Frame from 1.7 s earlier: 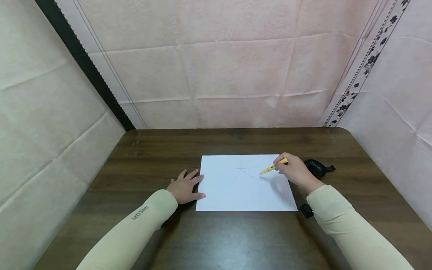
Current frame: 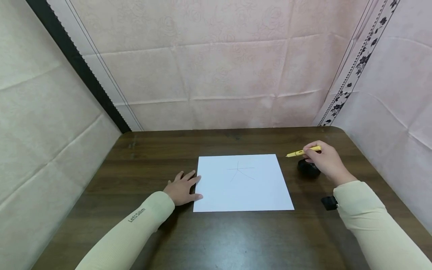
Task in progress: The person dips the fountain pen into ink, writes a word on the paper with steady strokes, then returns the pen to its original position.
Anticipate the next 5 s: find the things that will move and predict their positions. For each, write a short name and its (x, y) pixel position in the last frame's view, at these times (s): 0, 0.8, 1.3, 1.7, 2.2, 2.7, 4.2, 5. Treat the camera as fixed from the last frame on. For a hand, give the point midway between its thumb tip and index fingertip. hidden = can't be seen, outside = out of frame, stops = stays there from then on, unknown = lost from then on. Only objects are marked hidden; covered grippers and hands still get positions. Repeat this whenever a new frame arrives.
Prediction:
yellow fountain pen: (304, 152) (318, 152) (323, 154) (326, 156) (329, 160) (333, 165) (338, 172) (335, 176)
right hand: (303, 149) (317, 150) (321, 152) (325, 156) (329, 161) (333, 167) (338, 174) (335, 179)

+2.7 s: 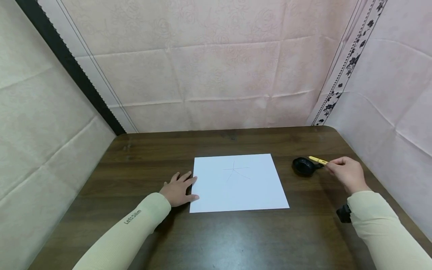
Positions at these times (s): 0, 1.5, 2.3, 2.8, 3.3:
yellow fountain pen: (326, 163) (331, 169) (328, 173) (326, 176) (324, 176)
right hand: (326, 165) (331, 172) (328, 177) (326, 180) (325, 181)

